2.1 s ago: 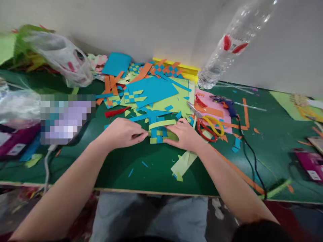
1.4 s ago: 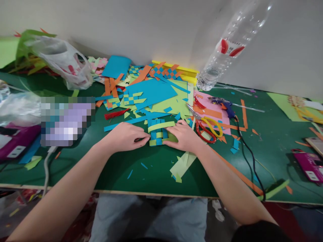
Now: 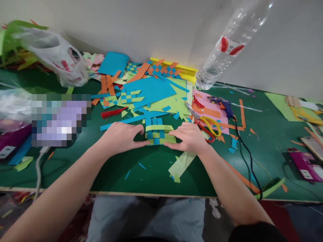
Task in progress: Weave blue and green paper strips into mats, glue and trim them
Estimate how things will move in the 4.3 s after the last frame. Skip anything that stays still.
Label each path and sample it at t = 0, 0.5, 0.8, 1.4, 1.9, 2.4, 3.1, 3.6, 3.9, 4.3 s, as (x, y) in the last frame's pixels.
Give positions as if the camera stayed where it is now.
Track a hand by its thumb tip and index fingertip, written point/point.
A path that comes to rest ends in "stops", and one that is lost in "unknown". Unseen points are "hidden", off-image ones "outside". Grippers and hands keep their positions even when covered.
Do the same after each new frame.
left hand: (149, 143)/(140, 134) (149, 146)/(143, 134) (149, 146)/(144, 137) (149, 145)/(145, 136) (151, 146)/(151, 140) (146, 129)/(147, 128) (153, 133)/(156, 125) (152, 129)/(153, 116) stops
right hand: (164, 143)/(171, 135) (163, 147)/(169, 138) (167, 137)/(174, 135) (169, 135)/(171, 128) (174, 130)/(171, 128) (170, 131)/(166, 130) (165, 133)/(164, 119) (160, 128)/(157, 123) (158, 132)/(156, 125) (157, 132)/(156, 126)

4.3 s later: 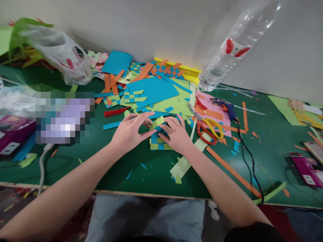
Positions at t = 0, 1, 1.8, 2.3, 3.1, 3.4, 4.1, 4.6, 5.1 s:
left hand: (154, 130)/(155, 114) (154, 129)/(155, 119) (151, 127)/(150, 122) (148, 126)/(149, 118) (147, 127)/(150, 125) (151, 128)/(152, 119) (155, 128)/(155, 122) (153, 126)/(156, 119) (154, 130)/(157, 122)
right hand: (159, 132)/(159, 127) (161, 139)/(158, 134) (165, 134)/(162, 123) (158, 153)/(156, 139) (157, 159)/(154, 142) (157, 159)/(154, 142) (157, 159)/(155, 142) (169, 129)/(169, 116) (164, 137)/(168, 122)

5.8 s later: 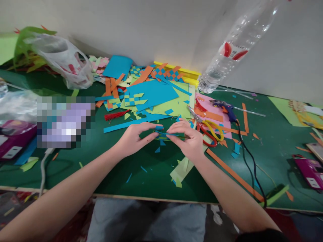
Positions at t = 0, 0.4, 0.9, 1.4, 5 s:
blue and green woven paper mat: (162, 134) (162, 135) (162, 134) (158, 133) (155, 133)
left hand: (158, 134)/(162, 130) (158, 136)/(163, 133) (160, 136)/(160, 134) (158, 131)/(157, 131) (153, 128)/(151, 127)
right hand: (168, 135)/(168, 135) (168, 136)/(168, 136) (163, 140)/(163, 131) (166, 134)/(164, 133) unknown

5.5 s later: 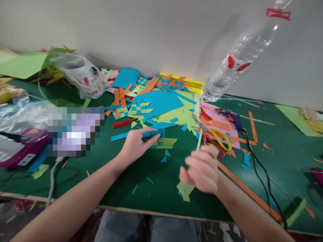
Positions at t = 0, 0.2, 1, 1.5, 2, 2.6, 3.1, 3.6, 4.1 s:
left hand: (159, 136)/(156, 134) (160, 137)/(158, 136) (163, 141)/(162, 139) (166, 147)/(166, 137) (164, 138)/(154, 145) (163, 137)/(159, 139) (161, 135)/(156, 137) (160, 133)/(153, 137) (160, 134)/(156, 133)
right hand: (179, 160)/(176, 159) (175, 145)/(175, 134) (176, 144)/(175, 144) (176, 144)/(175, 146) (172, 148)/(173, 147) (175, 145)/(179, 153) (176, 144)/(177, 147) (174, 145)/(173, 151) (175, 146)/(178, 151)

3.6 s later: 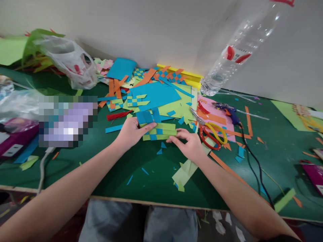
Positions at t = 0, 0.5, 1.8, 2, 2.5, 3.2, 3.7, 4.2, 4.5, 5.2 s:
blue and green woven paper mat: (155, 127) (155, 128) (158, 126) (159, 127) (159, 127) (158, 129) (157, 129) (159, 136) (159, 136) (162, 131)
left hand: (156, 124)/(149, 129) (156, 125)/(153, 126) (164, 139)/(163, 133) (163, 139)/(160, 136) (162, 137)/(163, 133) (162, 135)/(156, 129) (161, 134)/(155, 130) unknown
right hand: (170, 137)/(169, 143) (171, 137)/(174, 143) (171, 139)/(174, 146) (170, 142)/(173, 140) (174, 137)/(176, 143) (172, 140)/(175, 145) (173, 138)/(178, 145) (170, 142)/(169, 135) (171, 140)/(168, 141) (178, 134)/(176, 136)

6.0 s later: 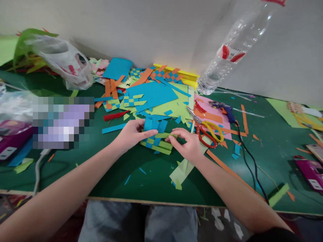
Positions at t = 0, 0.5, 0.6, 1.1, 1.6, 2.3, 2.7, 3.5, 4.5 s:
blue and green woven paper mat: (157, 136) (153, 137) (154, 137) (154, 139) (154, 138) (157, 131) (160, 128) (159, 132) (156, 140)
left hand: (158, 131)/(154, 131) (156, 130)/(154, 130) (156, 129)/(153, 129) (156, 131)/(154, 130) (157, 130)/(154, 131) (155, 127)/(156, 124) (160, 137)/(158, 131) (158, 132)/(154, 135) (158, 134)/(151, 138)
right hand: (170, 137)/(169, 139) (169, 139)/(166, 142) (169, 138)/(166, 141) (166, 144)/(165, 135) (167, 141)/(161, 140) (167, 138)/(167, 135) (172, 136)/(171, 132) (171, 135)/(167, 137) (167, 141)/(163, 140)

